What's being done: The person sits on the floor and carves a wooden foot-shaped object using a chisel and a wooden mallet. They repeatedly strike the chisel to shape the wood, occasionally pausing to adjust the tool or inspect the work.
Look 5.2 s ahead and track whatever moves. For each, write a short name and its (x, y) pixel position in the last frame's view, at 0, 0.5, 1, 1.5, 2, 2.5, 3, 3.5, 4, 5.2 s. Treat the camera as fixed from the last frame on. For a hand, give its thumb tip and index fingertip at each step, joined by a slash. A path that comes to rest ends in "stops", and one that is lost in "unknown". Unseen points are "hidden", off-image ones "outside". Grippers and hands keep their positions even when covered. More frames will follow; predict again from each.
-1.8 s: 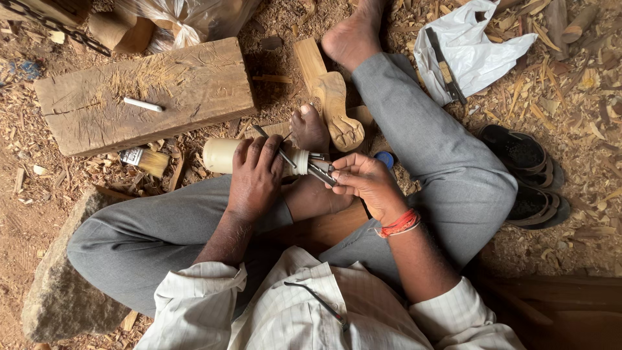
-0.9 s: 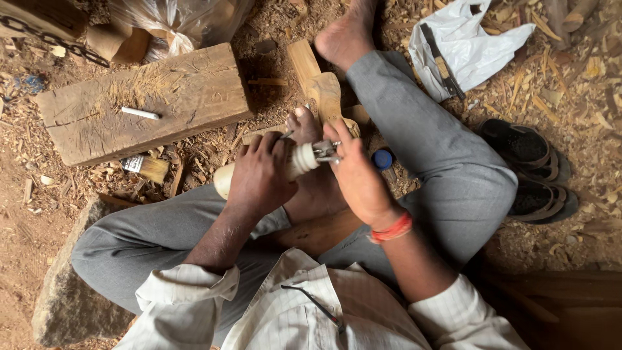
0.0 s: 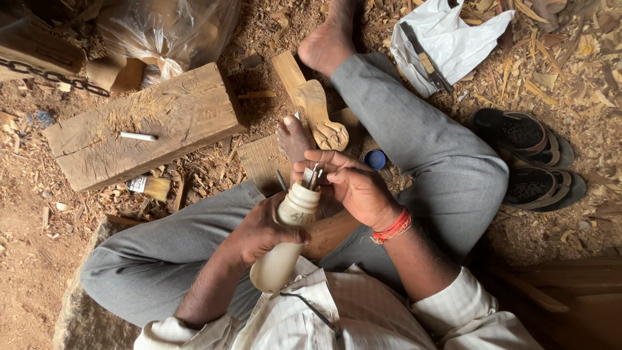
cream plastic bottle of tools: (286, 236) (287, 228) (292, 224) (289, 226) (302, 221) (302, 224) (301, 224) (302, 227) (295, 241) (291, 246)
thin dark metal chisel: (282, 182) (271, 182) (275, 183) (270, 185) (280, 189) (281, 191) (277, 191) (282, 192) (290, 194) (290, 196)
left hand: (307, 239)/(306, 204) (302, 238)/(288, 196) (306, 238)/(291, 201) (307, 237)/(292, 198) (313, 245)/(302, 203) (317, 247)/(304, 207) (315, 246)/(299, 204) (315, 248)/(302, 211) (313, 259)/(309, 220) (307, 271)/(308, 219)
right hand: (331, 175)/(306, 155) (321, 194)/(320, 197) (346, 158)/(342, 164) (334, 172)/(326, 166) (386, 126)/(379, 123) (330, 189)/(326, 185) (320, 198)/(313, 197) (317, 196)/(316, 187) (320, 200)/(320, 198) (324, 218)/(313, 188)

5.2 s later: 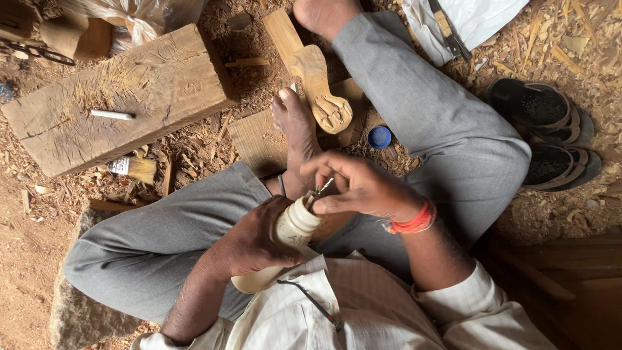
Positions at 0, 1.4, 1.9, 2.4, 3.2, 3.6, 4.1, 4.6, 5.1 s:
cream plastic bottle of tools: (284, 238) (298, 195) outside outside outside outside outside stops
thin dark metal chisel: (282, 186) (251, 144) (270, 68) (273, 90) (275, 89) (274, 84) stops
left hand: (301, 265)/(301, 210) (312, 188)/(293, 160) (313, 98)/(297, 78) (282, 111)/(286, 101) stops
right hand: (319, 209)/(306, 177) (320, 196)/(303, 160) (429, 63)/(460, 24) (482, 39)/(515, 5) (497, 42)/(525, 3) (483, 8)/outside outside outside outside

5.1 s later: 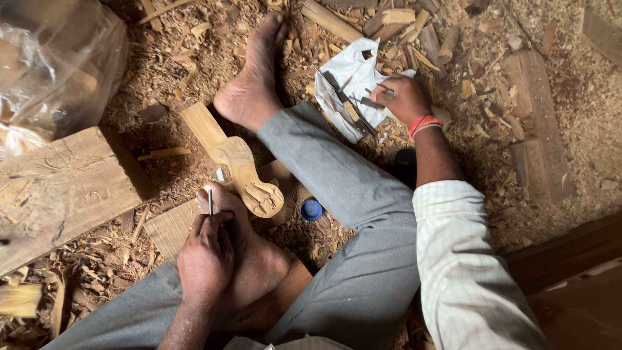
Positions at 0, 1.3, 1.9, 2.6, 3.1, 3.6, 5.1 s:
cream plastic bottle of tools: (428, 115) (428, 115) (428, 115) (428, 115) (428, 115) (428, 115) (327, 131)
thin dark metal chisel: (211, 203) (211, 203) (212, 206) (210, 203) (213, 203) (212, 204) (382, 141)
left hand: (221, 230)/(225, 219) (223, 231)/(228, 219) (224, 233)/(228, 221) (222, 230)/(227, 218) (224, 230)/(228, 219) (224, 230)/(228, 219) (222, 217)/(239, 204)
right hand: (376, 99)/(378, 97) (381, 111)/(385, 99) (383, 105)/(384, 99) (395, 74)/(391, 75) (376, 99)/(378, 97) (397, 90)/(396, 84) (336, 160)/(338, 136)

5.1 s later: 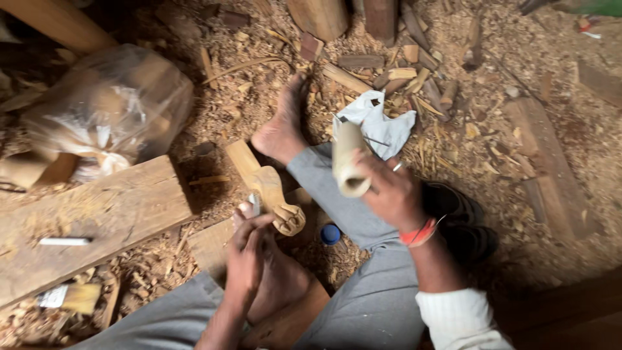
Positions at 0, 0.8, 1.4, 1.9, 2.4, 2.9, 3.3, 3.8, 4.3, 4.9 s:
cream plastic bottle of tools: (350, 157) (251, 230) (245, 245) (256, 253) (206, 260) (188, 270) (180, 274) (215, 263) (192, 254) (185, 262)
thin dark metal chisel: (395, 168) (381, 155) (374, 149) stops
left hand: (257, 227)/(271, 219) (215, 208)/(253, 201) (212, 228)/(234, 230) (278, 252)/(240, 230) (169, 236)/(199, 242) (158, 252)/(189, 238) (144, 253)/(183, 232) (220, 264)/(210, 229) (166, 241)/(184, 227) (166, 242)/(185, 235)
right hand: (356, 184)/(358, 163) (375, 136)/(373, 125) (267, 243)/(261, 220) (297, 220)/(265, 221) (279, 243)/(256, 247) (260, 274)/(245, 287) (259, 288)/(242, 291) (280, 243)/(257, 223) (267, 251)/(238, 252) (266, 247)/(243, 251)

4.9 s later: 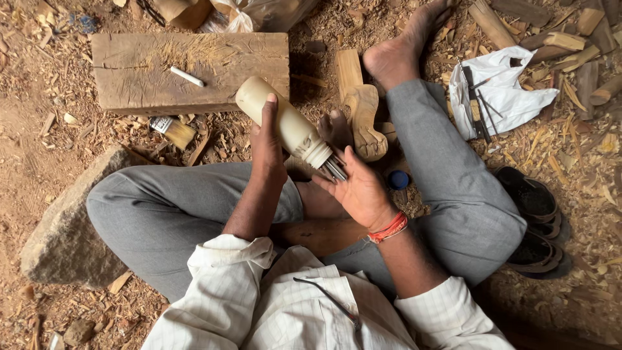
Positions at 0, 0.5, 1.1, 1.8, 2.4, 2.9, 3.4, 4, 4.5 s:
cream plastic bottle of tools: (283, 122) (281, 121) (280, 119) (278, 121) (319, 145) (314, 155) stops
long flat steel chisel: hidden (334, 167) (362, 185) (394, 163) (379, 155) (412, 171) (425, 174) (443, 208) (464, 177)
left hand: (269, 101)/(279, 108) (264, 101)/(279, 107) (261, 100)/(275, 109) (255, 104)/(276, 107) (301, 107)/(334, 119) (295, 124)/(327, 149) (295, 126)/(324, 148) (297, 123)/(324, 145) (293, 127)/(321, 143)
right hand: (349, 148)/(325, 145) (344, 157)/(328, 138) (352, 183)/(360, 169) (437, 180)/(437, 178) (393, 172)/(388, 169) (432, 168)/(427, 162) (438, 169)/(433, 164) (436, 168)/(431, 160) (481, 173)/(470, 153)

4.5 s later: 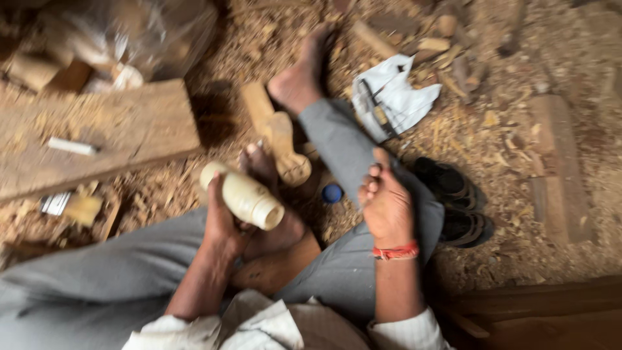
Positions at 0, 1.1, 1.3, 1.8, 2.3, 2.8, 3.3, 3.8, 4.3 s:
cream plastic bottle of tools: (242, 195) (350, 170) (448, 112) (460, 104) (449, 107) (455, 89) stops
long flat steel chisel: (377, 175) (315, 221) (279, 211) (248, 183) (230, 185) (245, 199) (231, 202) (259, 194) (262, 192)
left hand: (213, 174)/(247, 182) (295, 185)/(328, 206) (276, 208)/(282, 193) (246, 188)/(260, 193) (226, 185)/(237, 182) (233, 193)/(245, 185) (226, 203)/(233, 200) (258, 190)/(260, 188) (268, 194)/(263, 191)
right hand: (389, 168)/(375, 154) (346, 190)/(364, 155) (453, 111)/(471, 103) (456, 92)/(479, 99) (473, 101)/(477, 107) (294, 167)/(300, 147) (293, 160)/(301, 145) (398, 106)/(396, 99) (405, 89)/(406, 78)

